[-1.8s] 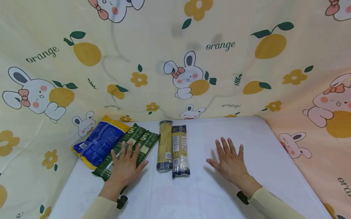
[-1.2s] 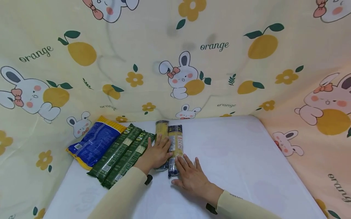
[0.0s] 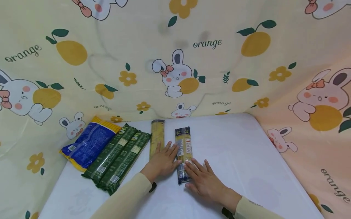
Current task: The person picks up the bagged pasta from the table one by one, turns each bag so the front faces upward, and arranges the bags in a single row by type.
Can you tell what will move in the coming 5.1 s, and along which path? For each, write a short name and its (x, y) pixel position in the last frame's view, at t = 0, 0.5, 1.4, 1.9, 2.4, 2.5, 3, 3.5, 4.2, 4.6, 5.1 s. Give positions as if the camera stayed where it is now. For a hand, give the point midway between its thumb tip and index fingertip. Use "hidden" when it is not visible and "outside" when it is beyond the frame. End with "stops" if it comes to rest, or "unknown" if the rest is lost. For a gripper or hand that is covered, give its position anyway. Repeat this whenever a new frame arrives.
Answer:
yellow spaghetti bag with dark ends and arched logo: (184, 154) (186, 155) (186, 153) (187, 153) (186, 153) (186, 153) (184, 146) (184, 145) (185, 140) stops
left hand: (183, 153) (186, 144) (192, 129) (192, 129) (192, 125) (191, 123) (189, 116) (191, 116) (189, 111) stops
right hand: (188, 174) (197, 173) (200, 176) (201, 176) (202, 176) (201, 175) (199, 170) (196, 170) (196, 165) (194, 165) (190, 169)

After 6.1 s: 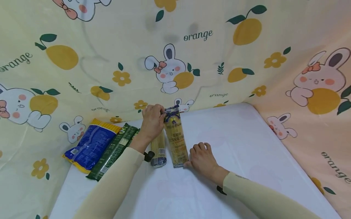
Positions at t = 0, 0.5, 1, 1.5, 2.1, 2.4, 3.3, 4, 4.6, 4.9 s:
yellow spaghetti bag with dark ends and arched logo: (175, 136) (177, 138) (176, 140) (189, 143) (195, 148) (195, 149) (197, 152) (193, 148) (197, 143) (206, 139)
left hand: (168, 113) (171, 109) (168, 115) (183, 116) (189, 123) (189, 124) (194, 133) (193, 153) (187, 150) (172, 145)
right hand: (193, 161) (189, 161) (189, 162) (203, 169) (208, 170) (209, 170) (211, 167) (197, 157) (199, 149) (208, 144)

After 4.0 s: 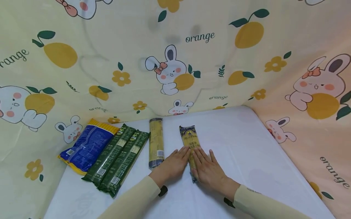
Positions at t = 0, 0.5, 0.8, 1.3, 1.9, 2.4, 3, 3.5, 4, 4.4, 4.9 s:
yellow spaghetti bag with dark ends and arched logo: (192, 150) (197, 145) (205, 141) (221, 137) (234, 137) (235, 137) (235, 137) (237, 138) stops
La Sicilia spaghetti bag with navy label: (156, 143) (156, 143) (156, 143) (156, 143) (156, 143) (156, 143) (157, 144) (165, 148) (176, 154) (175, 157) (175, 160)
left hand: (192, 155) (186, 152) (171, 147) (163, 146) unknown
right hand: (196, 160) (198, 152) (207, 146) (222, 140) (236, 141) (237, 141) (235, 139) (219, 137) (199, 144) (188, 159) (184, 170)

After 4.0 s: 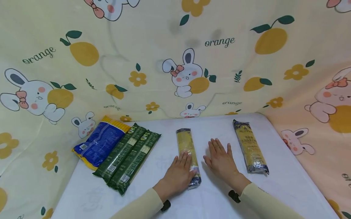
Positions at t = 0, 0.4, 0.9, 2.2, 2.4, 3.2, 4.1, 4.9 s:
La Sicilia spaghetti bag with navy label: (188, 157) (187, 160) (186, 164) (186, 163) (186, 162) (186, 161) (193, 142) (188, 143)
left hand: (196, 163) (196, 170) (190, 158) (192, 135) (191, 133) (190, 127) (191, 114) (188, 115)
right hand: (210, 149) (198, 163) (193, 174) (192, 176) (192, 175) (198, 191) (201, 167) (194, 171)

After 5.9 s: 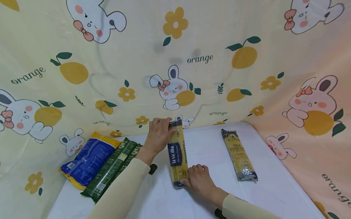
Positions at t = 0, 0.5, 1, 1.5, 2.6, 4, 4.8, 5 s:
La Sicilia spaghetti bag with navy label: (177, 154) (174, 155) (172, 155) (180, 163) (196, 167) (199, 158) (210, 156) (213, 155)
left hand: (177, 125) (170, 128) (164, 129) (172, 134) (191, 148) (200, 160) (209, 161) (211, 160)
right hand: (189, 179) (188, 179) (188, 180) (195, 188) (210, 183) (201, 167) (212, 163) (215, 162)

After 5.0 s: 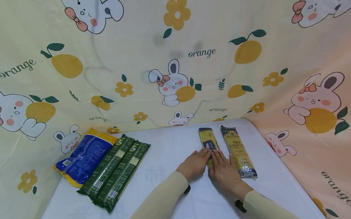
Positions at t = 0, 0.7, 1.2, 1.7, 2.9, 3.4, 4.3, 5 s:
long green pasta bag: (123, 175) (123, 175) (123, 175) (125, 173) (131, 173) (143, 174) (166, 176) (167, 175)
left hand: (211, 158) (213, 157) (193, 154) (151, 151) (136, 168) unknown
right hand: (214, 160) (217, 159) (217, 159) (216, 159) (216, 159) (215, 159) (204, 174) (185, 200)

